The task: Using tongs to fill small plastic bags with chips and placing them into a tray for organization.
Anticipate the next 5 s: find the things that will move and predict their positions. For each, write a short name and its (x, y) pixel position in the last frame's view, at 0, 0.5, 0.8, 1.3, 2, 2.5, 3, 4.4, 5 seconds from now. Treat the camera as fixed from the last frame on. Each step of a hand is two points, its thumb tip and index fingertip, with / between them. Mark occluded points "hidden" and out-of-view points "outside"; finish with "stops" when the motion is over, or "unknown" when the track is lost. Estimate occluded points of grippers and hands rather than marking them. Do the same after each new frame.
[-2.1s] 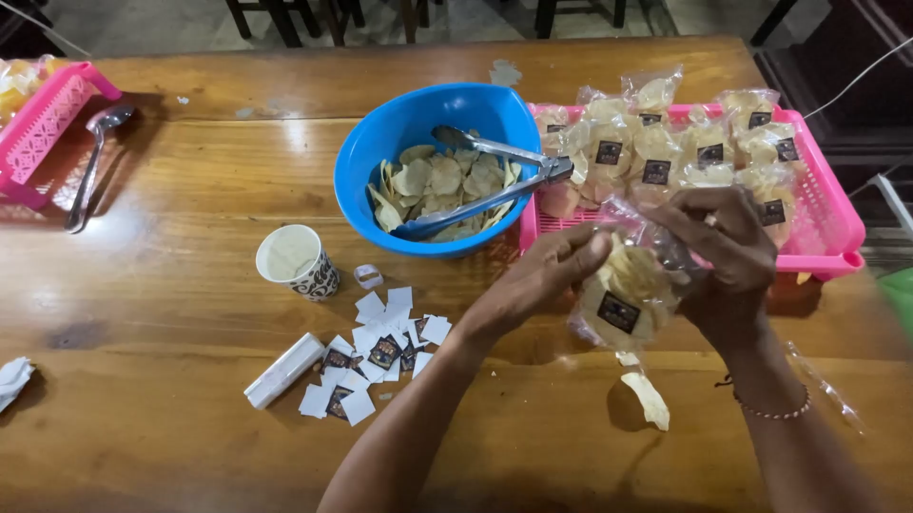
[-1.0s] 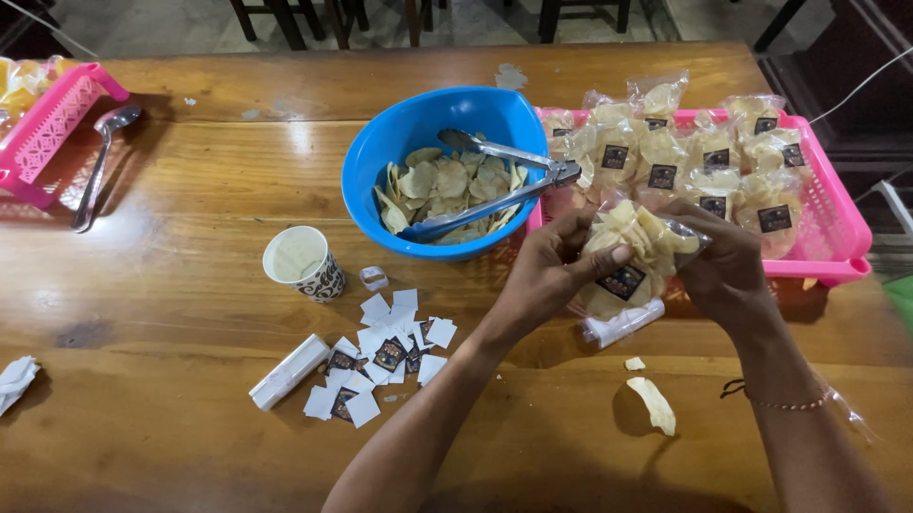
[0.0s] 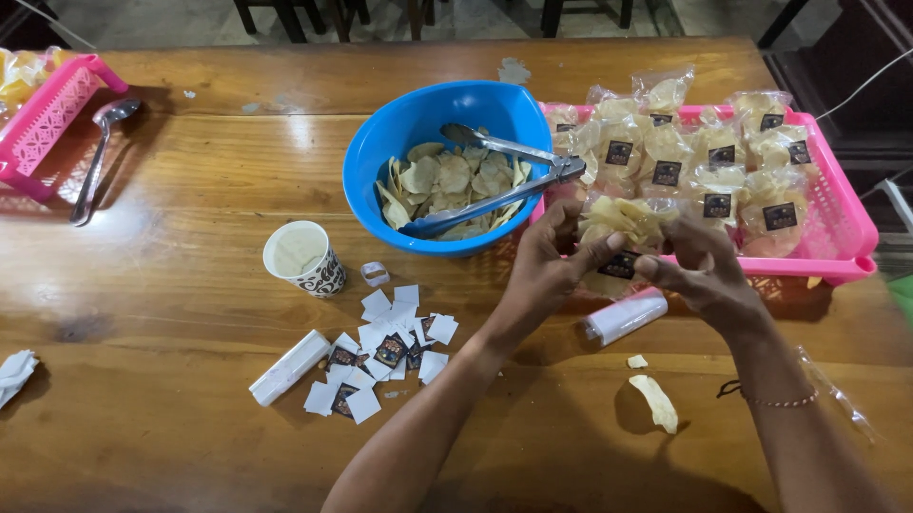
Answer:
labeled clear bag of chips: (621, 247) (620, 247) (646, 230) (649, 206) (657, 206) stops
small clear unlabeled plastic bag: hidden hidden hidden hidden hidden hidden hidden (611, 273) (585, 267)
left hand: (622, 241)/(611, 222) (622, 241)/(613, 223) (620, 238)/(617, 221) (612, 239)/(606, 222) (620, 251)/(619, 233) (629, 258)/(628, 246) (596, 335)/(614, 315) (601, 229)/(596, 253) (580, 204)/(578, 211)
right hand: (640, 268)/(634, 255) (630, 265)/(619, 248) (660, 233)/(660, 243) (647, 195)/(690, 223) (667, 196)/(688, 195) (667, 193)/(724, 163) (726, 220)/(728, 209) (643, 304)/(645, 219) (613, 228)/(613, 225)

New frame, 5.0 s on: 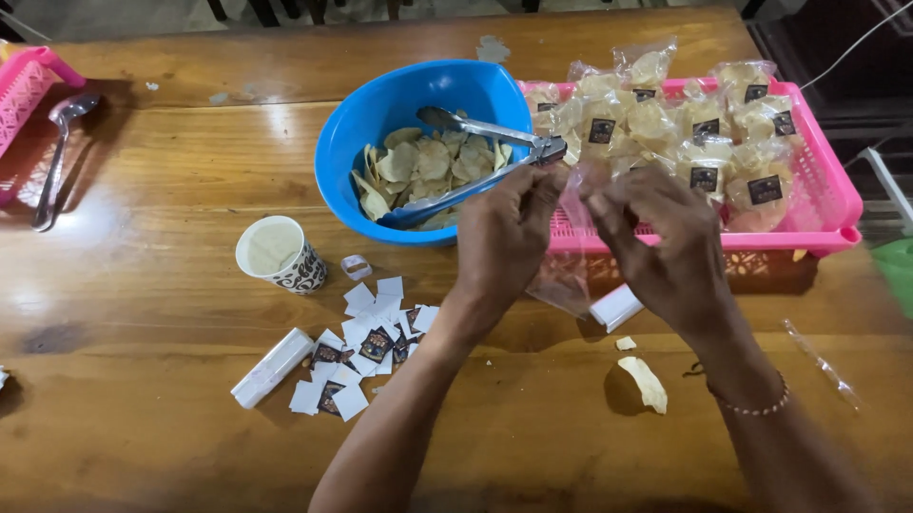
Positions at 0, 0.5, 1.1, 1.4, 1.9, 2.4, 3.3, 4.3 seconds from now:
small clear unlabeled plastic bag: (566, 249) (545, 257) (522, 251) (539, 254) (543, 264) (561, 270) (607, 230) (605, 228)
left hand: (559, 184)/(558, 192) (580, 238)/(569, 217) (539, 224)/(539, 231) (547, 223)/(547, 228) (554, 236)/(558, 237) (575, 242)/(574, 239) (608, 210)/(572, 189) (581, 242)/(578, 236)
right hand: (594, 208)/(594, 205) (619, 168)/(615, 200) (586, 201)/(579, 208) (609, 192)/(607, 177) (637, 221)/(608, 183) (659, 184)/(659, 207) (633, 221)/(666, 225) (624, 208)/(636, 217)

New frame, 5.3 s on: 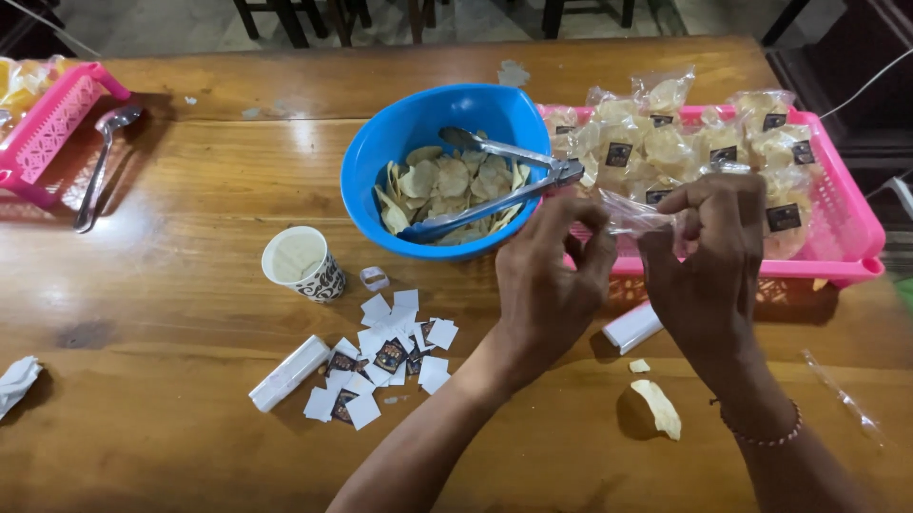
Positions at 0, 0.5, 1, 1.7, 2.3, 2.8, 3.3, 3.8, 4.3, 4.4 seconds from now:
small clear unlabeled plastic bag: (632, 221) (651, 204) (649, 248) (620, 220) (606, 197) (606, 199) (616, 197) (610, 200) (627, 198) (636, 196)
left hand: (605, 228)/(603, 229) (623, 231)/(606, 228) (609, 229)/(605, 218) (602, 219)/(603, 207) (579, 215)/(579, 178) (562, 206)/(567, 206) (580, 214)/(588, 193) (567, 204)/(575, 214) (572, 227)/(595, 180) (605, 211)/(619, 193)
right hand: (665, 229)/(674, 222) (660, 239)/(654, 245) (684, 227)/(641, 232) (625, 211)/(634, 198) (617, 230)/(616, 185) (627, 221)/(629, 186) (631, 211)/(653, 215) (637, 218)/(656, 210) (645, 215)/(657, 185) (658, 206)/(670, 174)

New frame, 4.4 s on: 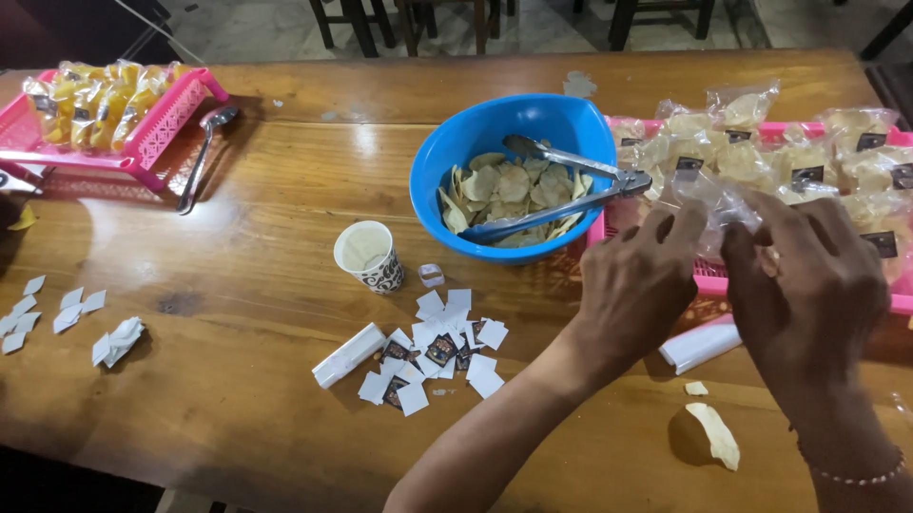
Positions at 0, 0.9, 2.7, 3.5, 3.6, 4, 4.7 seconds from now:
small clear unlabeled plastic bag: (709, 211) (713, 219) (745, 254) (721, 214) (712, 208) (716, 218) (753, 270)
left hand: (674, 224)/(690, 207) (650, 224)/(679, 193) (680, 248)/(692, 237) (652, 214)/(669, 214) (685, 215)/(688, 205) (716, 234)/(725, 202) (774, 333)/(779, 207)
right hand: (732, 223)/(747, 191) (729, 229)/(751, 219) (667, 408)/(638, 366) (701, 237)/(728, 219) (709, 230)/(748, 219) (727, 209)/(738, 219) (739, 309)/(742, 252)

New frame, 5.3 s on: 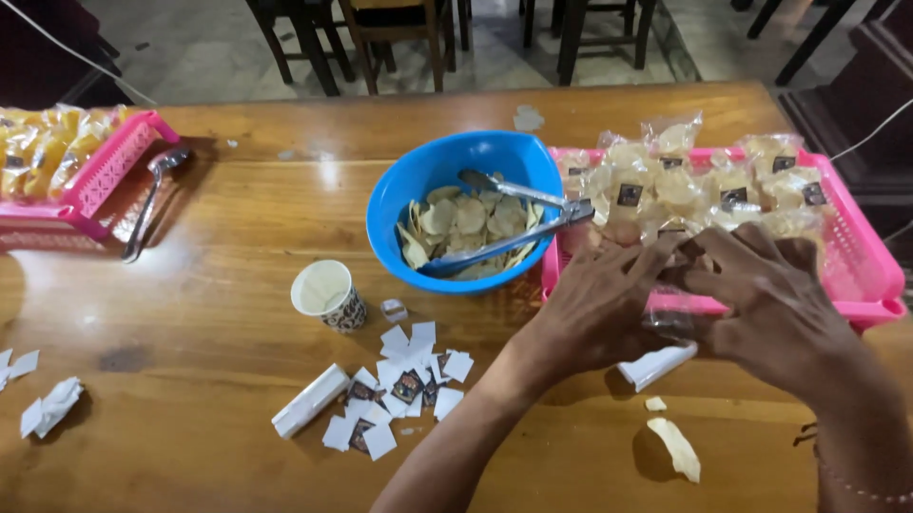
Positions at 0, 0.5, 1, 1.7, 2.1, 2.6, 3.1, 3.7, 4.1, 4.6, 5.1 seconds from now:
small clear unlabeled plastic bag: (678, 285) (653, 278) (491, 213) (480, 202) (485, 202) (487, 201) (487, 193) (472, 189) (454, 180) (455, 183) (467, 184)
metal tongs: (525, 215) (525, 215) (525, 215) (528, 221) (545, 195) (526, 238) (522, 236) (517, 227) (531, 208) (554, 180) (595, 134)
left hand: (690, 333)/(682, 234) (667, 315)/(655, 242) (529, 223)/(500, 171) (516, 213)/(490, 159) (522, 216)/(497, 166) (521, 211)/(497, 163) (524, 209)/(502, 163) (508, 202)/(481, 158) (487, 194)/(462, 154) (489, 193)/(459, 159) (491, 194)/(447, 157)
right hand: (682, 335)/(672, 295) (693, 269)/(668, 246) (539, 234)/(545, 176) (553, 203)/(544, 201) (561, 224)/(560, 177) (529, 239)/(534, 215) (521, 254)/(517, 213) (548, 223)/(546, 216) (534, 226)/(593, 222) (565, 189)/(643, 212) (609, 150)/(652, 128)

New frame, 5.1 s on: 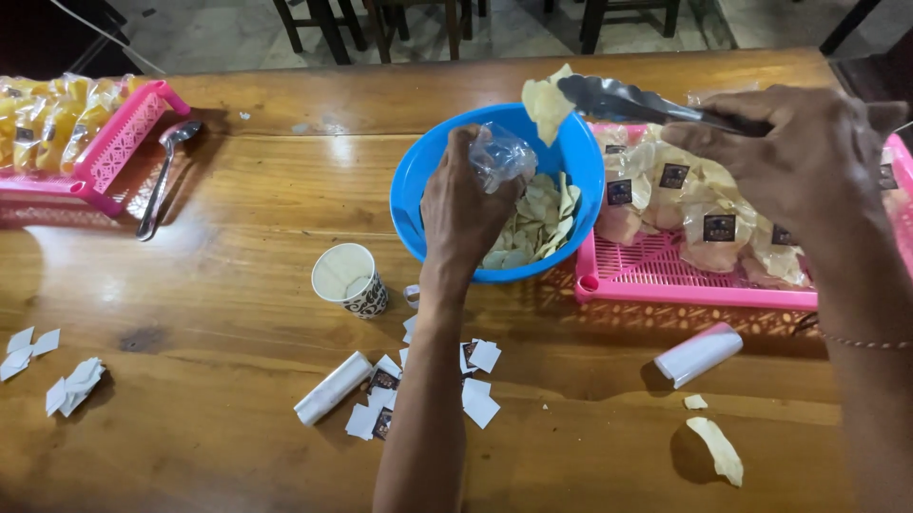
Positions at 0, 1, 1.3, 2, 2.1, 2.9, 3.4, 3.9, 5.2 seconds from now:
small clear unlabeled plastic bag: (502, 164) (520, 169) (466, 157) (456, 153) (448, 149) (472, 169) (481, 163) (509, 192) (536, 183)
metal tongs: (656, 108) (619, 150) (666, 306) (558, 360) (589, 318) (536, 215) (620, 167) (678, 175) (656, 122)
left hand: (528, 175)/(482, 134) (555, 177)/(511, 136) (505, 147)/(462, 122) (503, 146)/(447, 107) (496, 144)/(442, 109) (500, 153)/(468, 116) (519, 164)/(477, 123) (538, 197)/(513, 147) (563, 191)/(539, 127)
right hand: (667, 127)/(714, 102) (657, 195)/(690, 120) (699, 339)/(695, 274) (576, 387)/(567, 328) (605, 354)/(609, 299) (546, 213)/(575, 205) (621, 176)/(679, 193) (708, 191)/(737, 155) (652, 169)/(688, 188)

